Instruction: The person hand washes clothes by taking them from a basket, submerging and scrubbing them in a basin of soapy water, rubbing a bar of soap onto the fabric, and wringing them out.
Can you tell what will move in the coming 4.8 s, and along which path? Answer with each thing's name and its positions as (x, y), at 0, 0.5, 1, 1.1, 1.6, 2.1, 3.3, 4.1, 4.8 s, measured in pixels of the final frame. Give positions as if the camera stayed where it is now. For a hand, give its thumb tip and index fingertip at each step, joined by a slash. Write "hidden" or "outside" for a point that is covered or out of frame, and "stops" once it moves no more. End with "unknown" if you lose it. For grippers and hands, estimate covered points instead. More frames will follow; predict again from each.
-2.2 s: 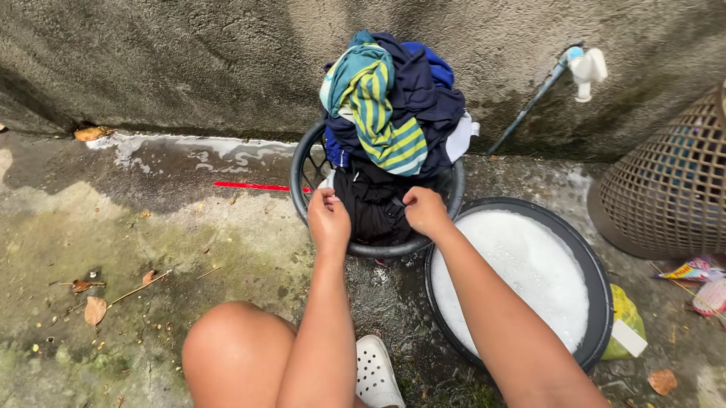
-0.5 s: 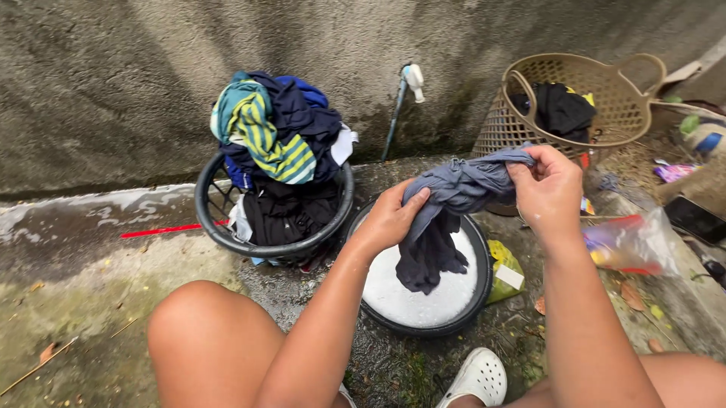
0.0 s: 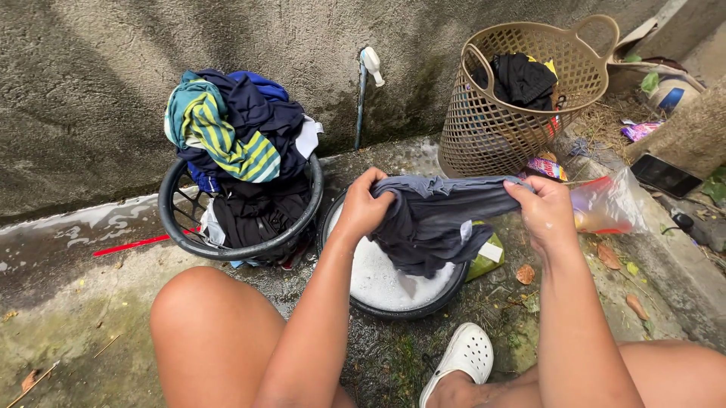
gray-blue garment: (437, 218) (440, 221) (428, 236) (417, 241) (421, 207) (422, 208) (401, 252) (435, 175) (381, 240)
left hand: (390, 193)/(385, 186) (364, 182)/(352, 187) (444, 211)/(427, 198) (421, 205)/(413, 195) (334, 207)/(334, 200) (358, 170)/(357, 161) (357, 232)/(363, 229) (391, 221)/(378, 224) (380, 233)/(372, 218)
right hand: (512, 185)/(511, 195) (540, 163)/(547, 169) (463, 173)/(448, 176) (457, 176)/(445, 176) (488, 180)/(492, 165) (504, 179)/(511, 186) (434, 237)/(436, 236) (477, 96)/(475, 100) (385, 264)/(384, 258)

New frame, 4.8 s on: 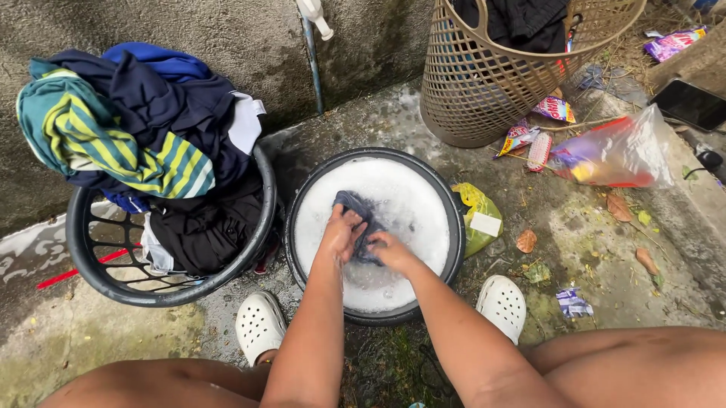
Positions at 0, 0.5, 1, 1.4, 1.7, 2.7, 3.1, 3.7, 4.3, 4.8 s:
gray-blue garment: (361, 223) (359, 228) (394, 224) (403, 216) (398, 221) (393, 203) (397, 205) (380, 222) (398, 191) (380, 232)
left hand: (358, 219)/(347, 199) (377, 267)/(352, 235) (350, 221)/(355, 206) (387, 241)/(381, 232) (380, 181)/(377, 196) (376, 205)/(372, 186) (389, 177)/(403, 192) (349, 194)/(338, 177) (347, 182)/(342, 175) (359, 207)/(339, 217)
right hand: (369, 250)/(368, 241) (379, 252)/(379, 252) (430, 188)/(428, 180) (429, 165)/(431, 161) (435, 164)/(450, 164) (417, 168)/(389, 159) (390, 201)/(379, 197) (396, 209)/(386, 208) (482, 102)/(478, 111) (388, 220)/(401, 223)

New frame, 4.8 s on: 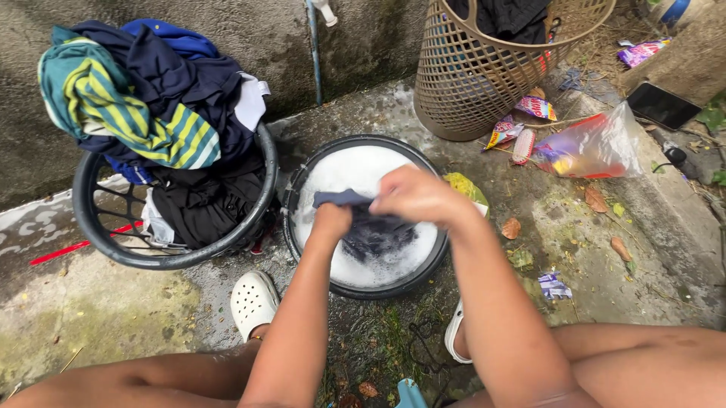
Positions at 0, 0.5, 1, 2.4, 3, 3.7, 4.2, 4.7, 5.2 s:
gray-blue garment: (369, 224) (369, 217) (357, 237) (354, 218) (345, 228) (354, 213) (335, 235) (352, 241) (356, 234)
white bar of soap: (481, 209) (463, 210) (453, 195) (330, 217) (362, 189) (341, 235) (344, 223) (372, 215) (378, 194)
left hand: (349, 203)/(330, 213) (368, 193)/(379, 199) (361, 250)/(363, 238) (315, 180)/(358, 169) (339, 204)/(362, 194) (348, 204)/(367, 196) (345, 204)/(354, 204) (356, 204)/(374, 203) (365, 199)/(382, 201)
right hand: (375, 209)/(387, 211) (466, 216)/(468, 201) (450, 207)/(448, 186) (332, 214)/(338, 192) (349, 197)/(362, 184) (344, 224)/(351, 205) (332, 243)/(324, 223) (363, 220)/(371, 207) (359, 209)/(366, 193)

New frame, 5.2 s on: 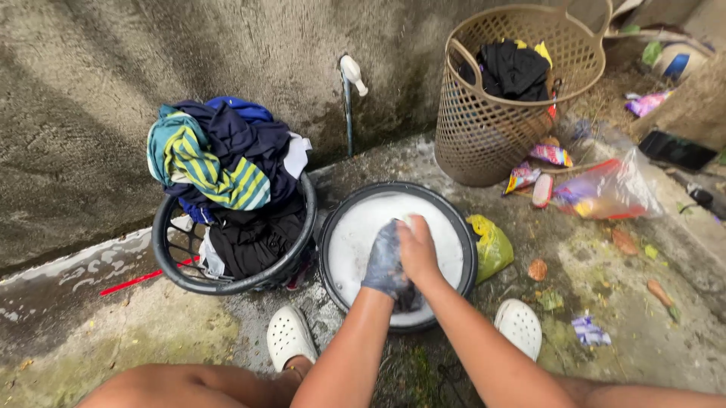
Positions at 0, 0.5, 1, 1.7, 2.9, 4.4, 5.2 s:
gray-blue garment: (387, 261) (401, 208) (384, 235) (412, 277) (400, 241) (404, 242) (421, 218)
white bar of soap: (407, 222) (477, 125) (418, 199) (510, 252) (487, 244) stops
left hand: (395, 229)/(410, 231) (389, 182)/(402, 184) (380, 186)/(413, 189) (440, 265)/(422, 274) (356, 222)/(357, 218) (412, 217)/(415, 226) (382, 214)/(399, 202)
right hand: (391, 234)/(396, 222) (451, 117)/(444, 101) (402, 199)/(412, 190) (502, 254)/(501, 252) (436, 215)/(433, 227) (420, 232)/(408, 202) (473, 144)/(460, 163)

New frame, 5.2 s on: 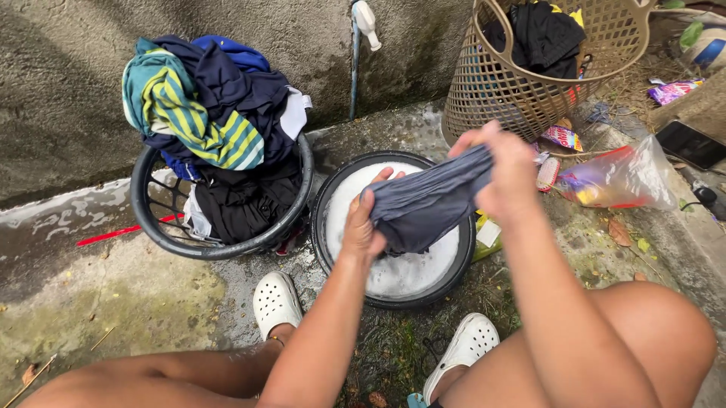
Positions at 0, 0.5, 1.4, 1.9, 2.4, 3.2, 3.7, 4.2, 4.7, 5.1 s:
gray-blue garment: (422, 202) (407, 241) (402, 221) (410, 212) (413, 229) (416, 218) (401, 232) (422, 206) (409, 224) (381, 212)
left hand: (379, 193)/(399, 181) (398, 184)/(403, 202) (387, 177)/(395, 191) (410, 212)/(407, 216) (397, 195)/(408, 200) (378, 182)/(399, 191) (396, 169)/(403, 187) (382, 186)/(406, 179) (391, 185)/(405, 189) (385, 183)/(381, 167)
right hand: (492, 123)/(474, 145) (387, 200)/(401, 189) (402, 194)/(419, 212) (432, 190)/(430, 183) (403, 198)/(416, 212) (459, 160)/(451, 179) (391, 205)/(409, 183) (461, 162)/(458, 162) (408, 199)/(422, 188) (408, 248)/(408, 242)

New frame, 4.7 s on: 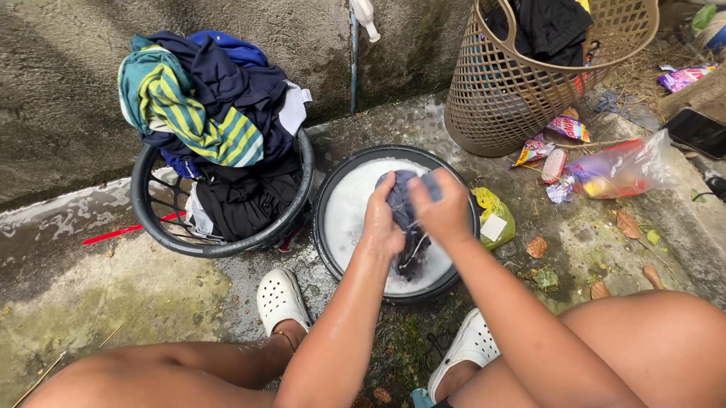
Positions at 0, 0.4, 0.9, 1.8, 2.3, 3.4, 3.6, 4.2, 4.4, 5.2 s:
gray-blue garment: (408, 215) (381, 203) (397, 220) (381, 217) (456, 180) (410, 214) (429, 212) (439, 211) (445, 228) (395, 236)
left hand: (390, 175)/(405, 180) (384, 174)/(380, 157) (378, 200)/(332, 192) (387, 190)/(401, 198) (417, 221)/(420, 213) (398, 213)/(381, 214) (397, 220)/(386, 224) (395, 178)/(396, 189) (428, 188)/(421, 174) (415, 231)/(417, 234)
right hand: (408, 190)/(422, 178) (409, 239)/(409, 233) (431, 210)/(439, 217) (361, 210)/(388, 216) (534, 95)/(513, 113) (455, 173)/(470, 178) (505, 139)/(513, 152) (511, 135)/(504, 154) (491, 136)/(478, 155) (389, 209)/(388, 204)

